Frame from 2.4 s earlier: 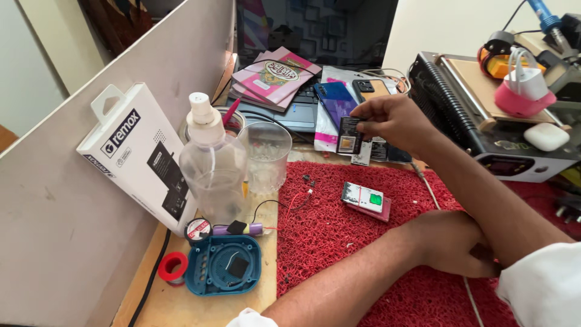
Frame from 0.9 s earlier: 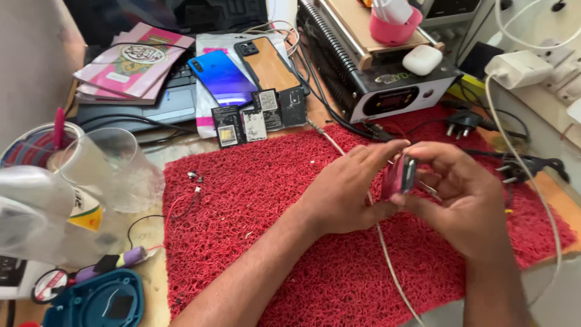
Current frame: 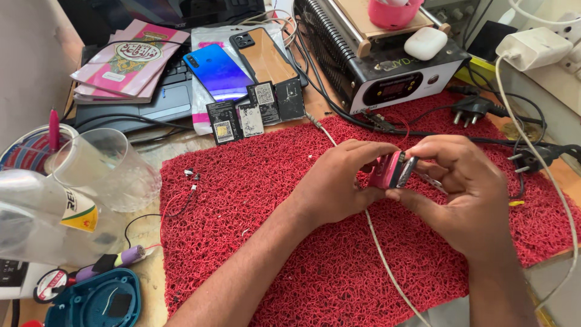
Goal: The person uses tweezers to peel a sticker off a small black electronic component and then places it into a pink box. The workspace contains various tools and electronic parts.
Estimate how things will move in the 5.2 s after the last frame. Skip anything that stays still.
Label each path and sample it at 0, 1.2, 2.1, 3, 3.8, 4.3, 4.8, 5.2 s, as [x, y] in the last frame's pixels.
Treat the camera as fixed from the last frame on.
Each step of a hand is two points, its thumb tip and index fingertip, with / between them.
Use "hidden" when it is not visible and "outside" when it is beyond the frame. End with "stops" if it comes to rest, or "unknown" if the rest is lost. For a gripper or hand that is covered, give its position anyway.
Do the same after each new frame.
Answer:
pink phone battery with G logo: [388, 171] [382, 174] [381, 183] [376, 181] [373, 177] [379, 186] [374, 178] [381, 174]
white and black battery with green sticker: [407, 172] [411, 187] [407, 193] [399, 188] [408, 183] [402, 190] [410, 180] [421, 178]
left hand: [382, 196]/[395, 147] [381, 195]/[381, 150] [378, 199]/[375, 161] [378, 207]/[377, 160] [385, 197]/[353, 166] [381, 202]/[390, 169] [384, 189]/[387, 166] [390, 184]/[391, 165]
right hand: [395, 193]/[415, 152] [387, 205]/[421, 181] [384, 214]/[395, 188] [394, 205]/[384, 181] [399, 196]/[393, 172] [400, 198]/[395, 175] [401, 190]/[398, 167] [403, 182]/[406, 163]

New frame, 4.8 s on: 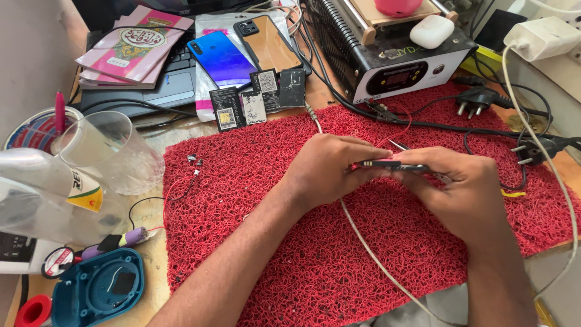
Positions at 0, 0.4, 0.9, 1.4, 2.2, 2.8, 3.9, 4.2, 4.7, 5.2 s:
pink phone battery with G logo: [374, 165] [381, 162] [381, 155] [376, 165] [378, 162] [349, 126] [369, 167] [375, 152] [385, 161] [391, 164]
white and black battery with green sticker: [410, 168] [420, 167] [420, 153] [412, 162] [389, 154] [402, 171] [433, 138] [403, 151] stops
left hand: [383, 176]/[388, 154] [390, 171]/[391, 152] [397, 166]/[402, 151] [389, 179]/[393, 155] [400, 180]/[386, 143] [364, 124]/[356, 105] [380, 176]/[376, 156] [370, 137]/[371, 120] [373, 138]/[386, 128] [378, 155]/[390, 126]
right hand: [401, 178]/[398, 155] [402, 170]/[406, 150] [415, 162]/[424, 138] [408, 170]/[410, 149] [406, 169]/[408, 150] [410, 180]/[399, 146] [439, 142]/[448, 133] [422, 160]/[425, 146] [397, 168]/[394, 140] [406, 163]/[401, 131]

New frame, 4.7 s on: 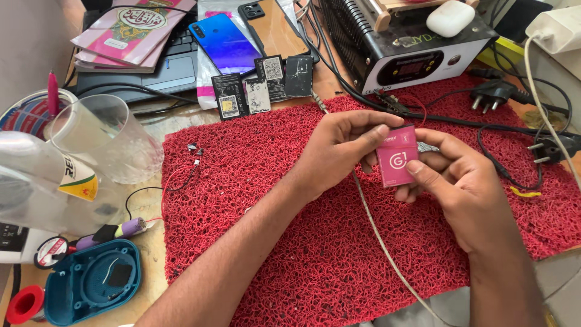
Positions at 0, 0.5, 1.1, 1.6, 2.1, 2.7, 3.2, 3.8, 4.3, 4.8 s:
pink phone battery with G logo: [398, 157] [403, 160] [404, 171] [404, 182] [405, 186] stops
left hand: [386, 131]/[400, 122] [391, 150]/[405, 120] [395, 157]/[406, 137] [394, 152]/[402, 146] [393, 150]/[399, 150] [391, 157]/[399, 152] [389, 167]/[397, 154] stops
right hand: [410, 164]/[407, 135] [420, 159]/[416, 126] [424, 154]/[417, 142] [425, 150]/[416, 147] [424, 148]/[414, 150] [423, 149]/[413, 152] stops

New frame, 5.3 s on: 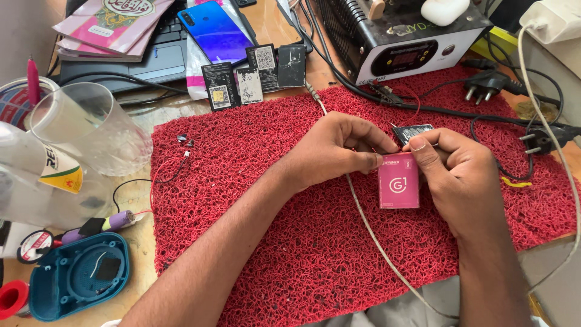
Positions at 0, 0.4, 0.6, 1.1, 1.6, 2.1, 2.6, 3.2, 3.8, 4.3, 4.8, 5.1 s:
pink phone battery with G logo: [399, 181] [399, 181] [399, 182] [398, 180] [391, 167] [390, 161] [390, 164] [407, 150] [422, 141] [436, 144] [416, 151] [412, 154]
left hand: [380, 161]/[392, 149] [379, 161]/[392, 147] [379, 160]/[393, 147] [381, 158]/[392, 148] [377, 141]/[381, 133] [375, 124]/[377, 120] [367, 126]/[368, 118] [372, 140]/[375, 130] [375, 142]/[379, 135] [388, 147]/[385, 138] [389, 144]/[387, 134] [389, 144]/[390, 130]
right hand: [417, 141]/[407, 148] [424, 150]/[408, 145] [423, 158]/[407, 145] [420, 154]/[408, 144] [404, 155]/[402, 135] [395, 162]/[398, 127] [398, 163]/[398, 129] [413, 148]/[424, 117] [428, 143]/[447, 111] [424, 151]/[440, 131] [412, 159]/[425, 145] [405, 163]/[416, 149]

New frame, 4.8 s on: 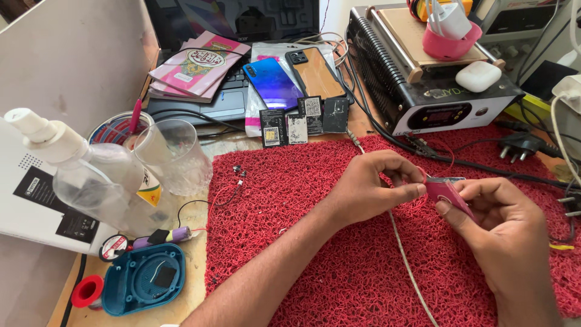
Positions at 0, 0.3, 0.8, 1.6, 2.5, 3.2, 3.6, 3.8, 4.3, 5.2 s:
pink phone battery with G logo: [448, 199] [444, 202] [448, 206] [441, 207] [446, 211] [448, 211] [449, 212] [449, 213] [447, 212] [437, 195]
left hand: [423, 191]/[420, 181] [422, 190]/[424, 178] [428, 196]/[433, 186] [420, 188]/[420, 181] [430, 228]/[444, 178] [428, 227]/[434, 179] [428, 226]/[432, 180] [427, 226]/[430, 181] [422, 216]/[426, 187] [421, 204]/[420, 180]
right hand: [444, 206]/[457, 194] [437, 209]/[448, 197] [438, 210]/[449, 200] [429, 211]/[427, 187] [462, 204]/[457, 172] [460, 202]/[455, 174] [461, 203]/[456, 175] [461, 204]/[456, 176] [457, 204]/[452, 179] [453, 207]/[463, 168]

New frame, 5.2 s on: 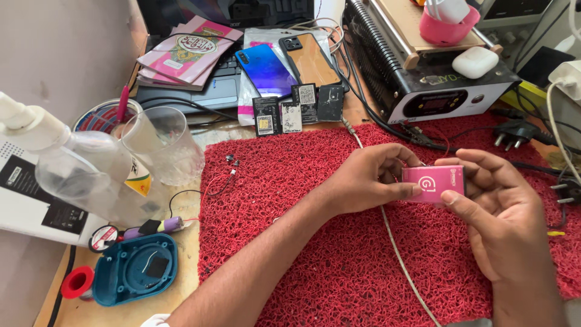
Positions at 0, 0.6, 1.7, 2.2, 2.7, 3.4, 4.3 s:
pink phone battery with G logo: [433, 183] [422, 178] [421, 180] [419, 180] [423, 184] [425, 173] [427, 183]
left hand: [417, 193]/[416, 168] [425, 188]/[413, 173] [415, 157]/[418, 168] [414, 157]/[416, 166] [416, 172]/[418, 166] [417, 173]/[417, 176] [411, 213]/[425, 141]
right hand: [450, 195]/[460, 156] [433, 197]/[442, 164] [429, 196]/[439, 174] [426, 199]/[435, 175] [422, 200]/[429, 175] [429, 191]/[434, 170] [441, 180]/[443, 156]

